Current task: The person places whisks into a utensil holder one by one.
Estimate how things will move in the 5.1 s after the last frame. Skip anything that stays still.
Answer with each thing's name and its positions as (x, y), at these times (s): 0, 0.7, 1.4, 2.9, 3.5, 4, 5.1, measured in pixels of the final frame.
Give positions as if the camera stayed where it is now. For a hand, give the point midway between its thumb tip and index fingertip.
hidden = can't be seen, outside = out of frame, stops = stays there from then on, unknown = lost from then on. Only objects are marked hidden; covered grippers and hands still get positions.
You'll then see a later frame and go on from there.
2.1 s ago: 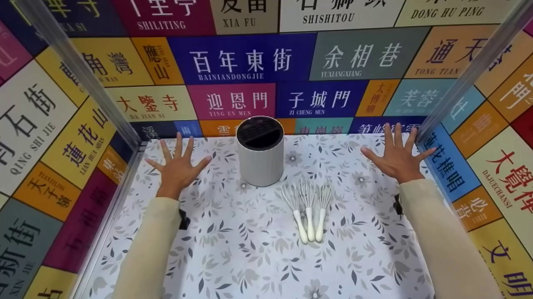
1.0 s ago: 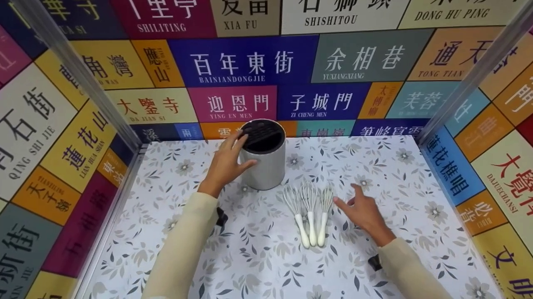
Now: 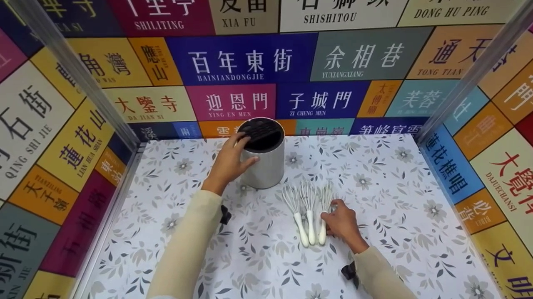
white-handled wire whisk: (324, 213) (319, 180) (298, 122) (276, 131) stops
right hand: (331, 203) (325, 171) (305, 116) (280, 117) (290, 119) (322, 143) (316, 203)

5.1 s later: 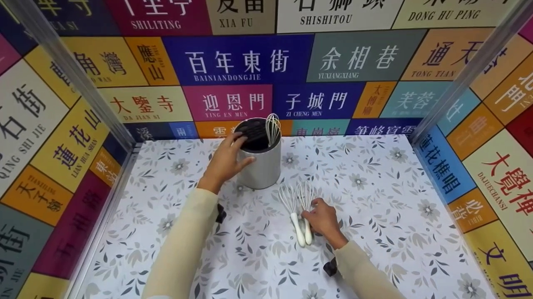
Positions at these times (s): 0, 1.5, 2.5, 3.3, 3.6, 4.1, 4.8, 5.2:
white-handled wire whisk: (306, 213) (283, 120) (271, 122) (271, 132) stops
right hand: (312, 203) (291, 117) (281, 116) (279, 125) (280, 127) (304, 137) (299, 199) (299, 208)

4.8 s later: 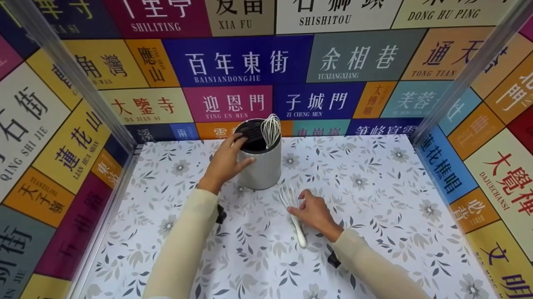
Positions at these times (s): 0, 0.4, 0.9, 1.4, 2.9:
white-handled wire whisk: (294, 216) (295, 215) (289, 197) (280, 148) (260, 135)
right hand: (299, 199) (300, 209) (294, 191) (285, 148) (264, 124)

